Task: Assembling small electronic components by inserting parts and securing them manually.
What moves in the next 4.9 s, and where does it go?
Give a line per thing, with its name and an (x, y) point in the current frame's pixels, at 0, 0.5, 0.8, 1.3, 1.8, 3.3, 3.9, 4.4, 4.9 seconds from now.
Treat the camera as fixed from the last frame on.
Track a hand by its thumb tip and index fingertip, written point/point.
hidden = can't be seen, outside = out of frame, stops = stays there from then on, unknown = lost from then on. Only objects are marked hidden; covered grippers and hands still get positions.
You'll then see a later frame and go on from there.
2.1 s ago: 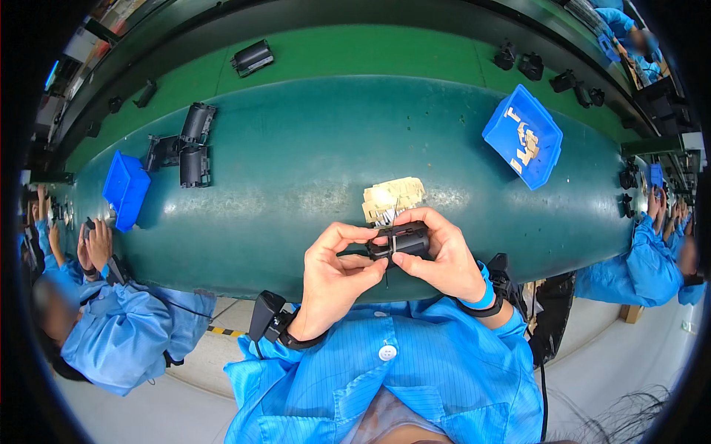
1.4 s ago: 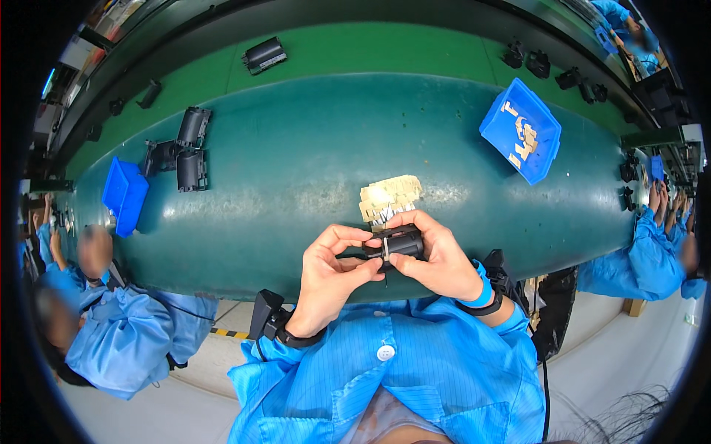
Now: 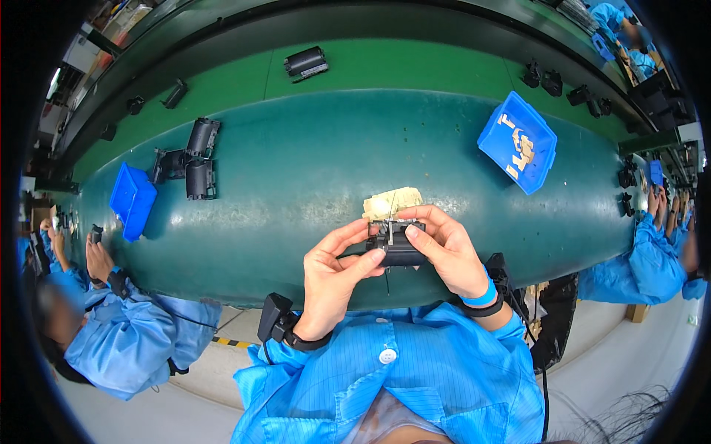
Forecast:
black plastic housing: (397, 244) (402, 241) (409, 232) (389, 219) (411, 67) (528, 83) stops
flex antenna strip with thin wire: hidden hidden hidden hidden hidden (394, 243) (386, 235) (385, 239) (354, 216)
left hand: (376, 251)/(366, 217) (381, 261)/(375, 228) (377, 258)/(372, 222) (367, 233)/(361, 204) (319, 135)/(320, 125) (381, 245)/(384, 235) (382, 242)/(381, 232) (380, 245)/(381, 236) (356, 238)/(353, 226)
right hand: (411, 230)/(400, 215) (410, 222)/(399, 218) (394, 235)/(408, 204) (398, 244)/(398, 193) (422, 85)/(425, 56) (407, 234)/(404, 228) (396, 241)/(398, 232) (394, 243)/(397, 237) (535, 155)/(540, 154)

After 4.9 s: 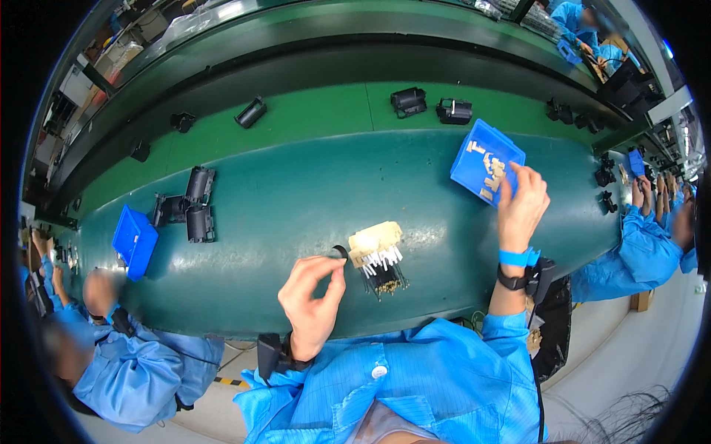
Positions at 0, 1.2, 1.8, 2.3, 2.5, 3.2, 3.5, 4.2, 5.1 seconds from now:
black plastic housing: (200, 224) (198, 232) (336, 264) (342, 255) (342, 257) (346, 256) (347, 256) (348, 258) (355, 263)
flex antenna strip with thin wire: (339, 252) (362, 275) (359, 284) (364, 279) (359, 278) (360, 274) (360, 274) (358, 275) (353, 279)
left hand: (342, 271)/(338, 260) (210, 250)/(204, 236) (338, 299)/(333, 280) (343, 282)/(335, 252) (348, 287)/(333, 249) (360, 285)/(338, 247) (361, 283)/(338, 247) (359, 283)/(341, 251) (364, 287)/(348, 253)
right hand: (499, 175)/(504, 173) (375, 277)/(373, 272) (363, 287)/(352, 290) (371, 285)/(368, 279) (373, 285)/(373, 280) (373, 280)/(374, 275) (373, 279)/(374, 276) (374, 281)/(376, 267) (377, 264)/(381, 257)

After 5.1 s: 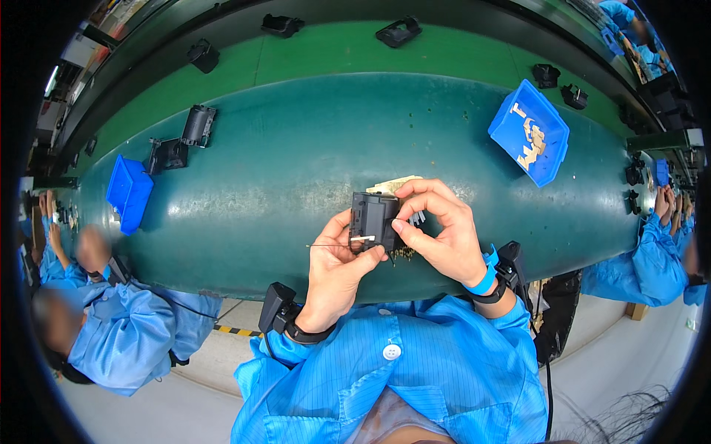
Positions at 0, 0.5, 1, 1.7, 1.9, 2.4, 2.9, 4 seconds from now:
left hand: (380, 249)/(366, 207) (382, 249)/(369, 207) (383, 249)/(371, 208) (383, 249)/(372, 211) (383, 250)/(373, 212) (383, 249)/(373, 211) (384, 249)/(373, 213) (361, 250)/(371, 204)
right hand: (400, 225)/(406, 217) (400, 225)/(406, 218) (401, 225)/(405, 218) (401, 224)/(405, 218) (401, 225)/(406, 219) (401, 225)/(406, 219) (401, 224)/(405, 220) (401, 233)/(388, 200)

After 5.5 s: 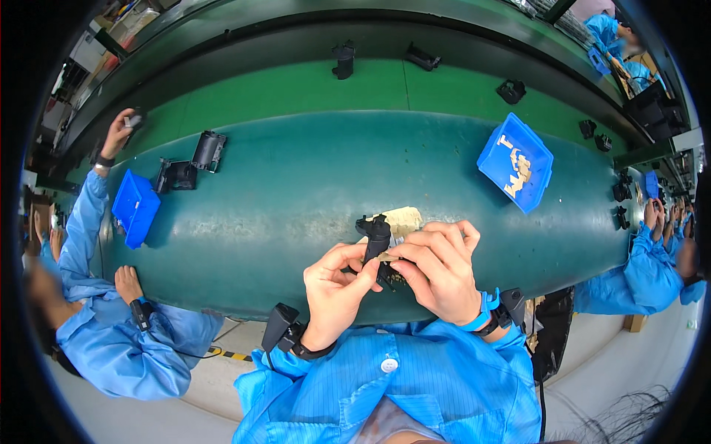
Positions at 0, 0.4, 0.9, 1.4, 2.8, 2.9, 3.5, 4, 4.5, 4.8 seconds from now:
black plastic housing: (375, 239) (377, 241) (377, 248) (386, 262) (395, 252) (398, 253) (402, 262) (401, 267) stops
flex antenna strip with thin wire: (383, 256) (382, 257) (382, 254) (390, 268) (391, 235) (394, 239) (395, 258) (387, 268) (386, 271) (394, 272)
left hand: (376, 263)/(377, 247) (378, 263)/(377, 249) (373, 257)/(375, 243) (381, 257)/(385, 255) (375, 259)/(373, 245) (372, 257)/(373, 248) (377, 278)/(375, 240) (378, 280)/(375, 256) (384, 276)/(378, 257) (387, 288)/(382, 257)
right hand: (401, 264)/(403, 251) (398, 260)/(398, 250) (399, 262)/(398, 256) (420, 276)/(413, 273) (398, 279)/(402, 229) (404, 279)/(404, 228) (409, 288)/(401, 234) (410, 291)/(398, 240) (412, 295)/(400, 246) (406, 296)/(403, 242)

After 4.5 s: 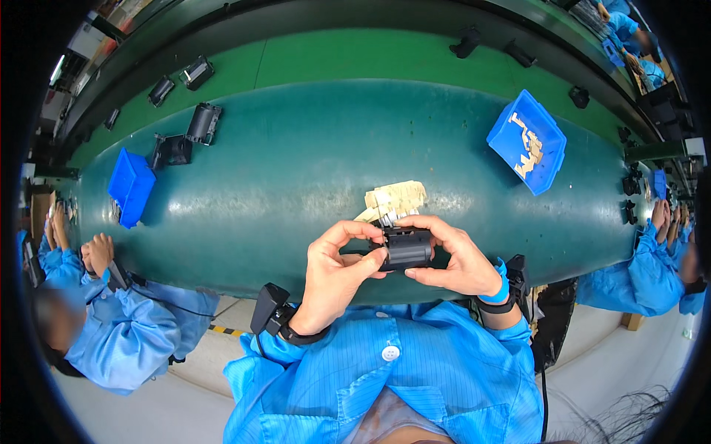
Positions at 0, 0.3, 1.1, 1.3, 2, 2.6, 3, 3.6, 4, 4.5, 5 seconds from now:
black plastic housing: (403, 249) (403, 244) (404, 242) (405, 242) (414, 242) (416, 241) (413, 240) (419, 233) (410, 229) (385, 58) (393, 55)
black plastic housing: (161, 91) (161, 91) (161, 91) (161, 91) (161, 91) (161, 91) (161, 91) (161, 91) (161, 91) (161, 91) (223, 44)
flex antenna strip with thin wire: (384, 249) (391, 248) (399, 247) (399, 245) (407, 244) (409, 242) (408, 235) (412, 219) (402, 218) (379, 51) (386, 50)
left hand: (382, 255)/(376, 233) (385, 268)/(380, 234) (389, 266)/(369, 222) (387, 267)/(370, 224) (389, 265)/(374, 225) (387, 256)/(371, 221) (389, 248)/(371, 210) (385, 254)/(377, 209) (379, 252)/(368, 204) (274, 87)/(273, 77) (236, 71)/(239, 60)
right hand: (411, 276)/(400, 222) (405, 277)/(403, 219) (404, 263)/(403, 228) (404, 263)/(403, 230) (403, 261)/(402, 233) (409, 256)/(403, 226) (417, 240)/(407, 213) (420, 233)/(416, 209) (403, 248)/(411, 206) (391, 78)/(399, 43) (406, 76)/(412, 50)

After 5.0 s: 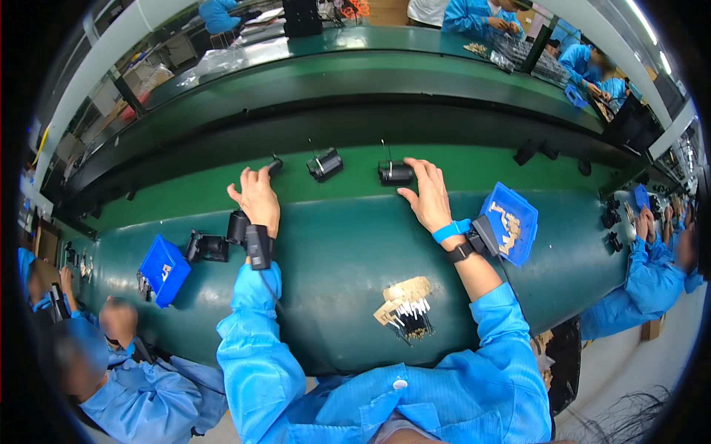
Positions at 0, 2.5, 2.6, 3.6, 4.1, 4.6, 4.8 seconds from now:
black plastic housing: (396, 173) (447, 194) stops
black plastic housing: (271, 168) (348, 274) (348, 274) (369, 304) stops
flex antenna strip with thin wire: (390, 170) (444, 192) stops
left hand: (265, 181)/(267, 171) (378, 340)/(387, 331) (376, 338)/(386, 328) (366, 328)/(364, 301) (376, 333)/(366, 300) (381, 329)/(370, 299) (381, 328)/(370, 300)
right hand: (406, 189)/(409, 167) (401, 327)/(405, 323) (403, 326)/(406, 321) (392, 327)/(392, 326) stops

